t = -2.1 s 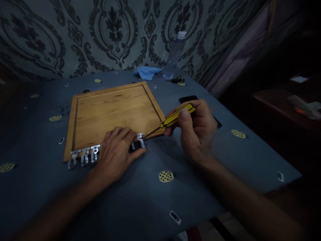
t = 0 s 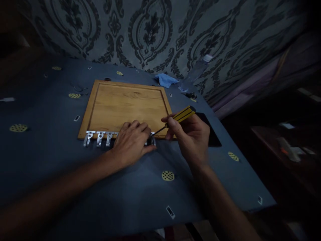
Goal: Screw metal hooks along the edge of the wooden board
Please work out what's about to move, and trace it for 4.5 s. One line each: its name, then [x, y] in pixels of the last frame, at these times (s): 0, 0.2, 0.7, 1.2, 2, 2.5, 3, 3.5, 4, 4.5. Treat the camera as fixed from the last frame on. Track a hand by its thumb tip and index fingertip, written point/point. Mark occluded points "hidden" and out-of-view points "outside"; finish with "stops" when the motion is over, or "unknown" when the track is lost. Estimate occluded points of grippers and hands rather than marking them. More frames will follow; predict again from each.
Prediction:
right hand: [166, 117]/[168, 118] [167, 119]/[166, 117] [168, 119]/[169, 119] [168, 118]/[169, 119] [166, 121]/[165, 116] [162, 121]/[168, 121] [163, 121]/[166, 115] [170, 118]/[174, 119] [165, 121]/[170, 120] [160, 123]/[173, 123]

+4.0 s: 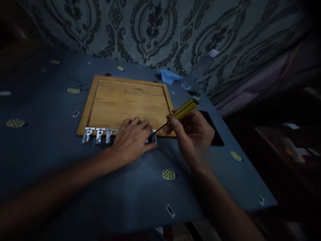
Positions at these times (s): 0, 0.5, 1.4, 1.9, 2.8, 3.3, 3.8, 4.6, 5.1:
yellow and black screwdriver: [175, 118] [175, 120] [175, 119] [176, 118] [178, 117] [178, 117] [178, 118] [183, 118] [180, 118]
left hand: [156, 145]/[149, 134] [155, 145]/[149, 134] [155, 145]/[149, 133] [151, 149]/[151, 137] [150, 147]/[154, 138] [151, 145]/[153, 138] [150, 143]/[153, 139] [153, 143]/[154, 138] [153, 143]/[155, 137]
right hand: [168, 117]/[173, 117] [163, 120]/[176, 120] [164, 118]/[178, 122] [165, 118]/[176, 121] [167, 117]/[177, 118] [165, 117]/[177, 119] [165, 118]/[177, 119] [170, 117]/[181, 119] [168, 118]/[177, 118]

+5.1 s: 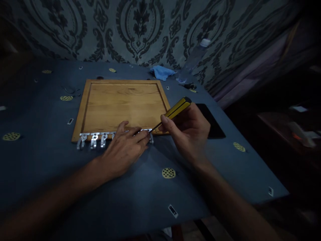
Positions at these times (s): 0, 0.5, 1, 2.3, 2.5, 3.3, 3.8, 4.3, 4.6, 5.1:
yellow and black screwdriver: [171, 115] [168, 116] [158, 109] [164, 111] [164, 113] [165, 114] [167, 114] [169, 113] [167, 114] [165, 116]
right hand: [158, 116]/[168, 115] [159, 117]/[163, 117] [149, 108]/[155, 108] [155, 110]/[161, 108] [151, 114]/[162, 113] [153, 115]/[161, 113] [157, 111]/[171, 114] [159, 109]/[171, 112] [155, 111]/[167, 112] [153, 115]/[164, 115]

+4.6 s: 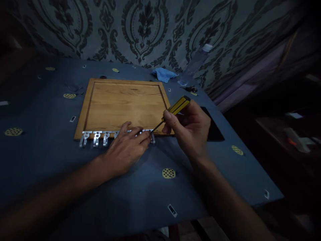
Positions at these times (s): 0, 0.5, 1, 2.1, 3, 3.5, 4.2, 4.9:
yellow and black screwdriver: [171, 114] [169, 116] [168, 116] [170, 117] [169, 117] [179, 115] [171, 118] [169, 118]
right hand: [160, 111]/[170, 113] [158, 116]/[167, 116] [157, 116]/[170, 118] [158, 114]/[175, 121] [156, 115]/[170, 122] [169, 109]/[173, 113] [158, 116]/[165, 118] [157, 119]/[164, 120]

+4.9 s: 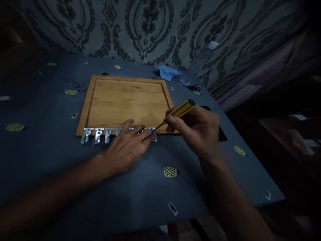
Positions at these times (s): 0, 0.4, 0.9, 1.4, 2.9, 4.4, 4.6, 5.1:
yellow and black screwdriver: [174, 116] [175, 118] [178, 116] [176, 116] [177, 116] [179, 115] [190, 111] [184, 116]
right hand: [161, 117]/[168, 118] [160, 114]/[177, 123] [166, 110]/[178, 122] [164, 112]/[176, 121] [167, 111]/[177, 120] [172, 109]/[180, 119] [189, 98]/[188, 110] [189, 107]/[185, 113]

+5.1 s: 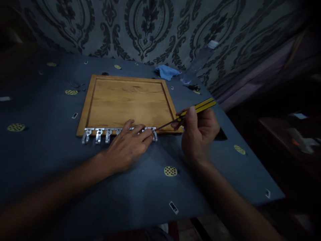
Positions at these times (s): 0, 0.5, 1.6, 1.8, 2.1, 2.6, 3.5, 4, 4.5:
yellow and black screwdriver: [185, 116] [182, 118] [178, 118] [179, 118] [179, 118] [178, 119] [174, 117] [170, 116] [182, 119]
left hand: [148, 141]/[152, 136] [148, 141]/[152, 137] [149, 138]/[150, 133] [150, 140]/[149, 130] [151, 139]/[148, 130] [157, 145]/[149, 130] [157, 141]/[148, 131] stops
right hand: [189, 106]/[185, 112] [184, 110]/[182, 113] [172, 116]/[174, 117] [173, 116]/[175, 117] [173, 116]/[175, 117] [174, 116]/[175, 118] [179, 110]/[172, 104] [169, 109]/[170, 110] [187, 112]/[185, 112]

